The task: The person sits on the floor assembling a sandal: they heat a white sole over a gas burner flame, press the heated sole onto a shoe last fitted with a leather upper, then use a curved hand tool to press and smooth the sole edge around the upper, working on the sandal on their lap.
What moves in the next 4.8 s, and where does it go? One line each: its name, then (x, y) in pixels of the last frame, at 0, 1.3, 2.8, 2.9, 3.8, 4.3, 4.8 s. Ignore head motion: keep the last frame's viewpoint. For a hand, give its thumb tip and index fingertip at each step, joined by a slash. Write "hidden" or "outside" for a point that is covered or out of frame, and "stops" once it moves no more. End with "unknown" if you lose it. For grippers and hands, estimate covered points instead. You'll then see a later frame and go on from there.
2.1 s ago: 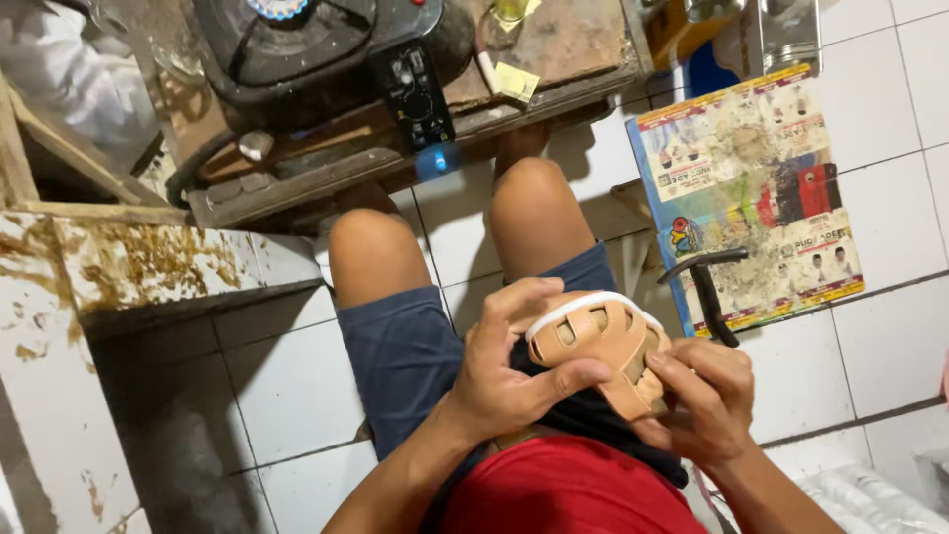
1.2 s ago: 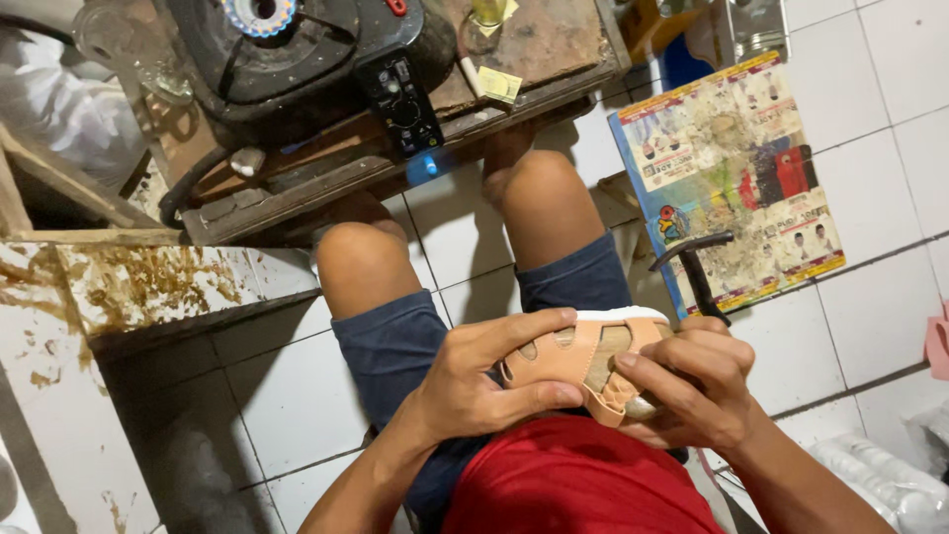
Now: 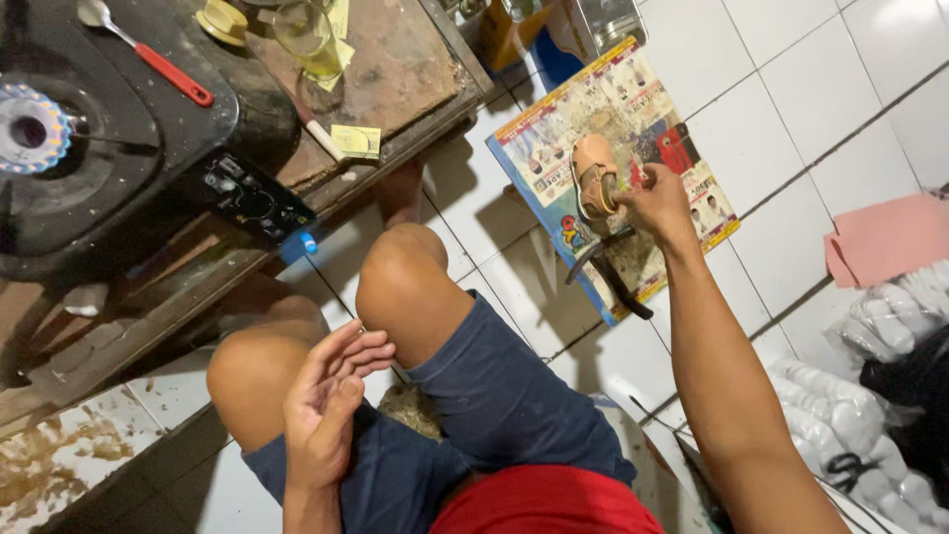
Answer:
tan sandal with white sole: (598, 181) (478, 340) outside outside outside hidden hidden
tan sandal upper on shoe last: hidden hidden outside outside outside outside (442, 198)
left hand: (356, 378)/(356, 325) (493, 357)/(485, 316) outside outside outside outside (201, 355)/(189, 352)
right hand: (597, 185)/(624, 165) (513, 334)/(486, 262) (296, 347)/(320, 347) (292, 348)/(302, 340) (269, 344)/(270, 322) outside (446, 149)/(380, 175)

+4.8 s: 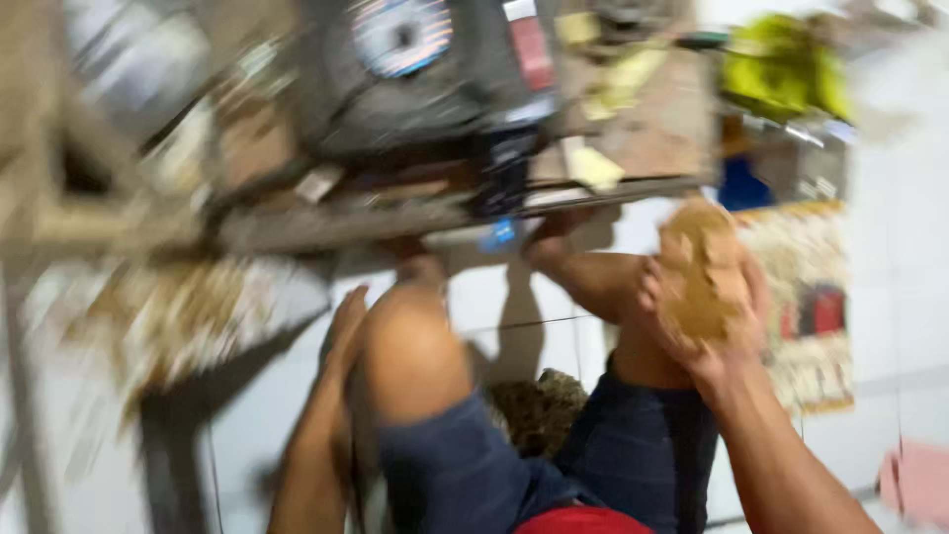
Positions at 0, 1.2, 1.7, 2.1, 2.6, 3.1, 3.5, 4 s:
tan sandal upper on shoe last: (700, 276) (688, 216) (676, 225) (708, 252) (724, 234) (662, 209) (606, 209) (574, 218)
white rubber sole: hidden hidden (575, 293) (617, 282) (388, 325) outside outside (331, 9)
left hand: (365, 286)/(353, 278) (370, 276)/(337, 260) (643, 323)/(558, 231) (676, 326)/(621, 229) (406, 334)/(405, 280) (375, 33)/outside (406, 5)/outside outside
right hand: (745, 242)/(666, 231) (748, 187)/(673, 174) (709, 188)/(638, 180) (711, 221)/(641, 207) (723, 201)/(663, 178) (694, 174)/(624, 167) (638, 171)/(582, 166) (607, 181)/(557, 168)

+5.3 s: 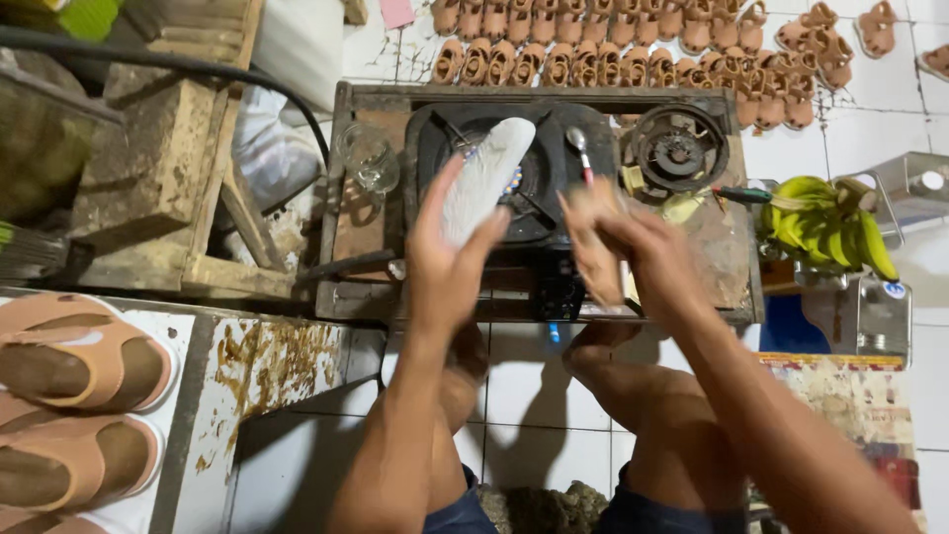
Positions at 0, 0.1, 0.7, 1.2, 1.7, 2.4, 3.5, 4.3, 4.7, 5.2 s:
tan sandal upper on shoe last: (593, 242) (538, 177) (488, 145) (500, 167) (495, 170) (689, 522) outside outside outside outside
white rubber sole: (486, 181) (483, 268) (525, 329) (530, 321) (483, 296) (585, 485) (616, 515) outside outside outside
left hand: (500, 224)/(463, 165) (488, 286)/(468, 229) (516, 306)/(525, 268) (515, 297)/(531, 266) (442, 272)/(468, 244) (536, 446)/(576, 387) outside/(612, 476) outside outside outside
right hand: (609, 216)/(591, 212) (539, 170)/(542, 166) (475, 149)/(485, 122) (473, 167)/(512, 161) (480, 166)/(502, 152) outside/(692, 460) outside outside outside outside

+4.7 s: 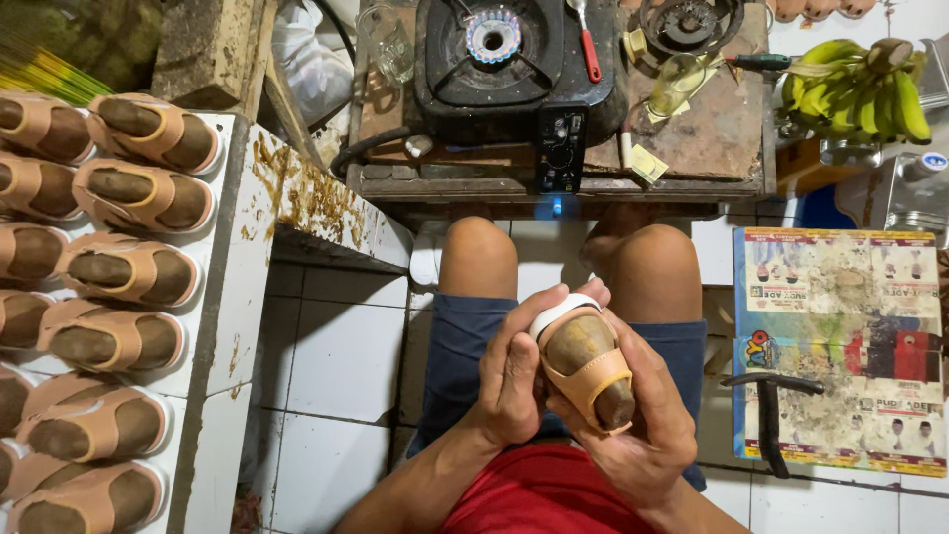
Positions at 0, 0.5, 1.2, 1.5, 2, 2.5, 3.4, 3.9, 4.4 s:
tan sandal upper on shoe last: (587, 368) (580, 369) (583, 377) (591, 377) (609, 401) (637, 416) (593, 468) (590, 473) (559, 414)
white rubber sole: (560, 310) (553, 313) (553, 324) (558, 331) (580, 354) (623, 367) (590, 404) (587, 417) (597, 394)
left hand: (523, 339)/(562, 290) (514, 344)/(556, 301) (518, 350)/(559, 314) (521, 359)/(564, 318) (535, 326)/(573, 312) (568, 429)/(603, 360) (552, 418)/(585, 418) (548, 428)/(581, 428) (552, 398)/(560, 351)
right hand: (549, 396)/(625, 333) (542, 399)/(613, 335) (546, 405)/(615, 338) (556, 411)/(618, 339) (596, 422)/(630, 373) (647, 441)/(649, 399) (601, 461)/(623, 410) (596, 474)/(621, 422) (594, 473)/(585, 394)

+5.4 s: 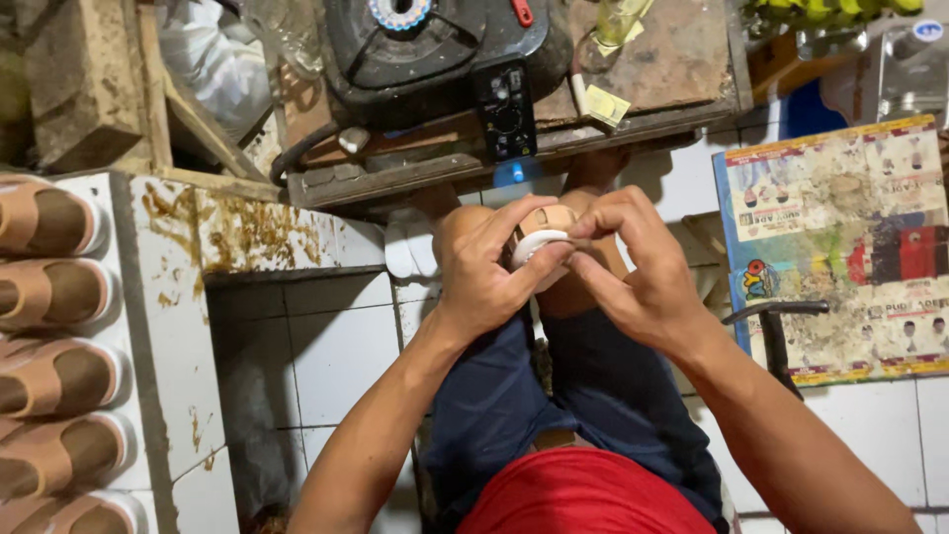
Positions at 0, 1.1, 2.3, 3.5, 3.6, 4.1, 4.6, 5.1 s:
tan sandal upper on shoe last: (543, 228) (548, 397) (647, 403) (621, 397) (621, 397) (558, 362) (549, 342) (548, 332)
white rubber sole: (543, 248) (573, 353) (594, 387) (587, 353) (586, 354) (592, 347) (581, 329) (583, 324)
dark curved cobbler's hammer: (773, 329) (773, 329) (773, 329) (773, 329) (773, 329) (773, 329) (770, 353) (667, 292)
left hand: (566, 248)/(551, 205) (548, 412)/(551, 323) (591, 380)/(600, 344) (576, 385)/(585, 337) (572, 380)/(582, 337) (554, 344)/(556, 286) (540, 328)/(545, 274) (551, 321)/(564, 279)
right hand: (569, 255)/(584, 226) (607, 389)/(597, 337) (718, 446)/(641, 324) (643, 434)/(622, 330) (644, 432)/(622, 327) (708, 300)/(738, 262) (745, 305)/(750, 285) (621, 314)/(602, 299)

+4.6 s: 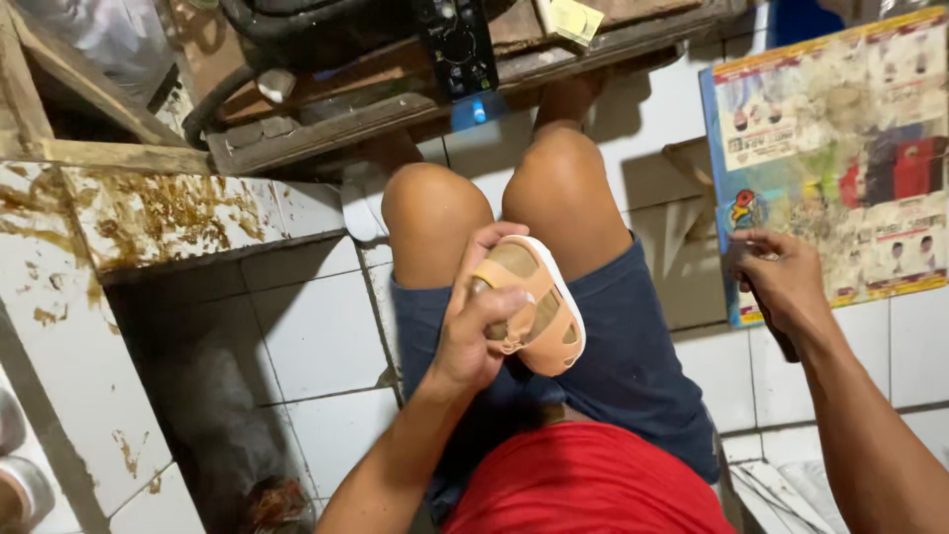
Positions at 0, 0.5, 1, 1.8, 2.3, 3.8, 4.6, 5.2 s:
tan sandal upper on shoe last: (526, 307) (525, 296) (532, 298) (533, 298) (550, 312) (545, 334) (545, 323) (539, 309)
white rubber sole: (562, 289) (564, 284) (569, 285) (567, 275) (567, 270) (588, 319) (583, 297) (576, 282)
dark curved cobbler's hammer: (764, 289) (650, 225) (680, 260) (699, 340) (744, 336) (677, 229) (691, 323) (678, 355)
left hand: (514, 293)/(517, 228) (527, 284)/(539, 232) (518, 282)/(535, 228) (492, 261)/(510, 216) (464, 271)/(502, 251) (563, 309)/(564, 290) (546, 288)/(555, 273) (541, 282)/(542, 260)
right hand: (735, 238)/(740, 216) (606, 267)/(583, 251) (626, 317)/(601, 298) (658, 354)/(614, 331) (709, 335)/(655, 314) (645, 286)/(612, 274) (639, 357)/(611, 335) (618, 361)/(599, 328)

